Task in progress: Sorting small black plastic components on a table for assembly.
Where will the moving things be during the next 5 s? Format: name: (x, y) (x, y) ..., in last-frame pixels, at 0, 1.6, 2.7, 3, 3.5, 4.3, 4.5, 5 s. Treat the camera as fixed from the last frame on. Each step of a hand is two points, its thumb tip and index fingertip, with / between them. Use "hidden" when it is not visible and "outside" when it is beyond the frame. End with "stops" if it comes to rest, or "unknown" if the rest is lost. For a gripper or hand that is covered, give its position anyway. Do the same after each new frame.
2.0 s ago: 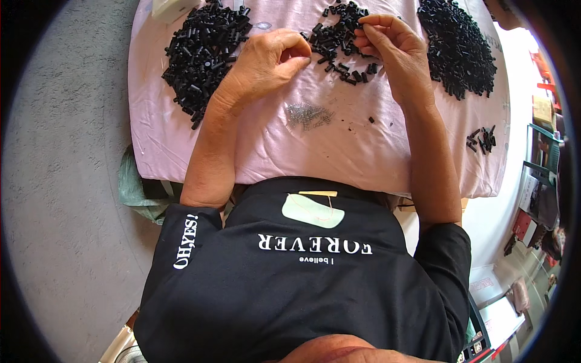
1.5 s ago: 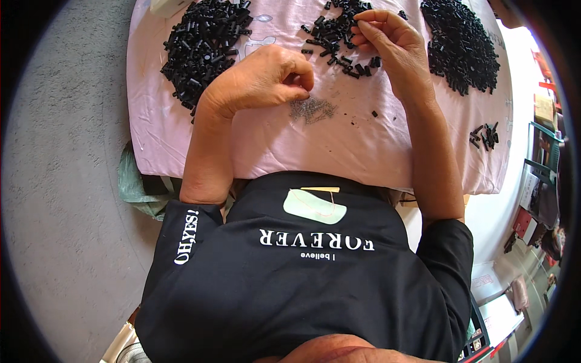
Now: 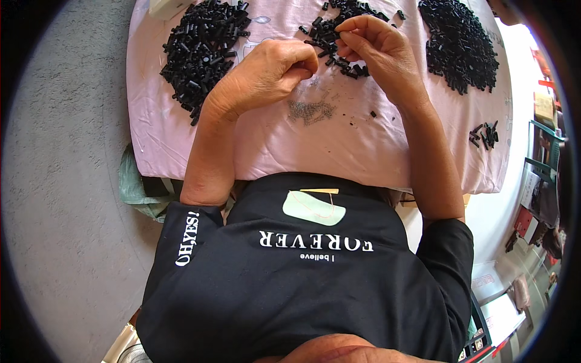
small black plastic plunger: (339, 32) (332, 39) (329, 43) (342, 30) (340, 32) (337, 35) stops
small black plastic sleeve: hidden hidden hidden hidden (297, 37) (291, 38) (300, 38) (326, 39)
left hand: (307, 70)/(310, 66) (315, 66)/(315, 65) (312, 42)/(312, 38) (293, 38)/(297, 33) (291, 43)/(288, 38) (286, 38)/(288, 30) (286, 38)/(286, 32) (315, 44)/(321, 35)
right hand: (345, 34)/(337, 31) (338, 41)/(331, 37) (337, 42)/(327, 40) (351, 31)/(342, 27) unknown

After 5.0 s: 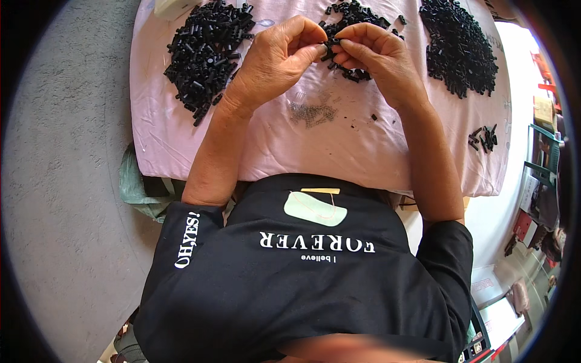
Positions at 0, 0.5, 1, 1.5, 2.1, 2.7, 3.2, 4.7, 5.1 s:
small black plastic sleeve: (328, 43) (328, 42) (328, 42) (335, 47) (336, 54) (337, 56) (339, 54) hidden hidden
left hand: (318, 48)/(324, 39) (322, 48)/(322, 43) (321, 48)/(324, 44) (328, 54)/(329, 46) (338, 70)/(343, 40) (337, 69)/(341, 46) (338, 65)/(342, 46) (299, 40)/(307, 27) (303, 40)/(311, 30)
right hand: (346, 41)/(338, 36) (346, 40)/(338, 35) (346, 41)/(336, 36) (346, 39)/(334, 34) (344, 43)/(335, 34) (342, 48)/(336, 44) (345, 49)/(339, 43) (351, 36)/(344, 33) (360, 40)/(357, 32)

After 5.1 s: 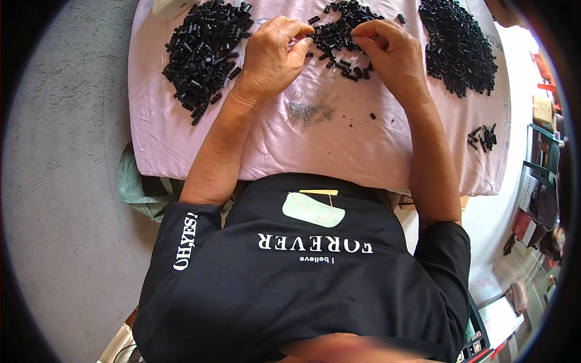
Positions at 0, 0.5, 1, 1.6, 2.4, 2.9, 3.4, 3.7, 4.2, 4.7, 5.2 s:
small black plastic plunger: hidden hidden hidden hidden hidden (342, 41) (345, 36) (338, 36) (349, 30) (345, 28) (332, 41)
left hand: (302, 39)/(310, 29) (316, 40)/(327, 26) (306, 40)/(314, 34) (303, 38)/(306, 28) (313, 17)/(309, 17) (308, 24)/(309, 20) (319, 27)/(320, 21) (331, 34)/(331, 27) (314, 66)/(316, 62) (314, 85)/(319, 78) (316, 45)/(316, 38)
right hand: (360, 39)/(356, 31) (357, 42)/(356, 33) (355, 38)/(352, 29) (363, 31)/(361, 22) (355, 37)/(349, 28) (349, 44)/(348, 35) (347, 41)/(348, 34) (339, 43)/(337, 33) (354, 29)/(348, 26) (347, 33)/(338, 23) (336, 42)/(331, 39)

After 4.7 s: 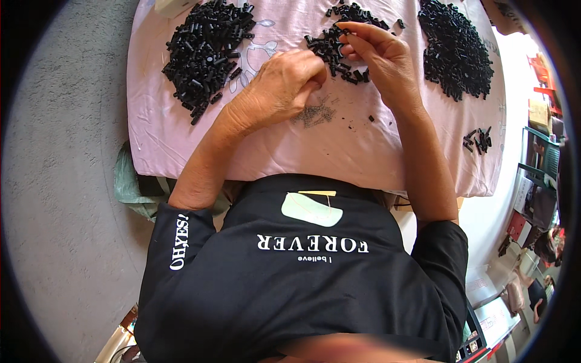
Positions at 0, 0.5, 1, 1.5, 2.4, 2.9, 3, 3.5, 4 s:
small black plastic plunger: (346, 32) (333, 44) (332, 51) (347, 35) (340, 40) stops
small black plastic sleeve: hidden hidden hidden (310, 57) (331, 44) stops
left hand: (314, 87)/(319, 81) (317, 48)/(317, 41) (319, 55)/(318, 52) (301, 58)/(305, 53) (320, 47)/(328, 37) (327, 46)/(329, 38) (327, 47)/(329, 39) (327, 51)/(328, 43) (331, 53)/(330, 44)
right hand: (348, 37)/(339, 27) (337, 45)/(332, 43) (337, 46)/(328, 50) (353, 35)/(344, 35) (347, 36)/(338, 37) stops

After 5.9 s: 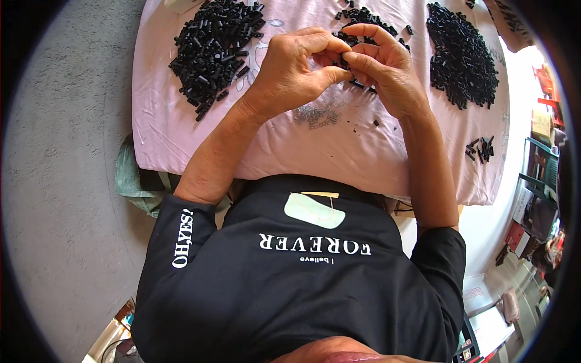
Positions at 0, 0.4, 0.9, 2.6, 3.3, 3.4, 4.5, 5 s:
small black plastic sleeve: (345, 64) (307, 31) (257, 18) hidden hidden hidden hidden hidden
left hand: (343, 75)/(348, 54) (310, 41)/(303, 25) (258, 24)/(256, 13) (336, 34)/(340, 30) (326, 36)/(332, 30) (326, 35)/(332, 29) (362, 49)/(360, 41) (351, 42)/(348, 32)
right hand: (347, 55)/(342, 33) (374, 33)/(366, 26) (397, 27)/(393, 20) (391, 28)/(384, 23) (393, 29)/(383, 22) (395, 29)/(385, 22) (401, 26)/(393, 16) (388, 33)/(390, 28)

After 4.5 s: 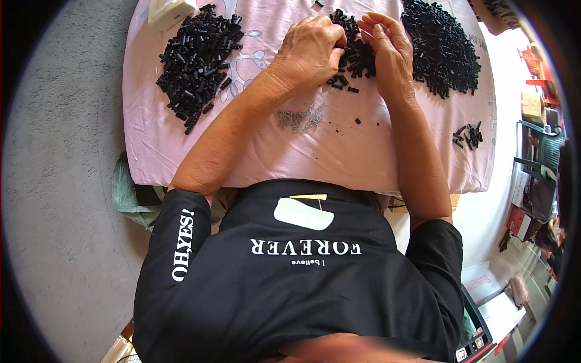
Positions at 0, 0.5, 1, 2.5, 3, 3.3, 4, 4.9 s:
black plastic cylinder assembly: hidden (331, 39) (330, 38) (250, 16) hidden hidden hidden hidden
small black plastic cylinder: hidden hidden hidden (371, 59) (368, 60) (365, 44) (332, 53) hidden
left hand: (341, 51)/(338, 42) (328, 45)/(325, 35) (325, 42)/(325, 30) (245, 21)/(244, 13) (200, 38)/(198, 31) (234, 31)/(233, 21) (331, 63)/(334, 43) (205, 43)/(198, 35)
right hand: (377, 24)/(369, 14) (365, 32)/(367, 27) (357, 48)/(360, 40) (389, 47)/(391, 44) (370, 64)/(377, 59) (369, 39)/(361, 37) (338, 47)/(326, 36) (360, 31)/(353, 34)

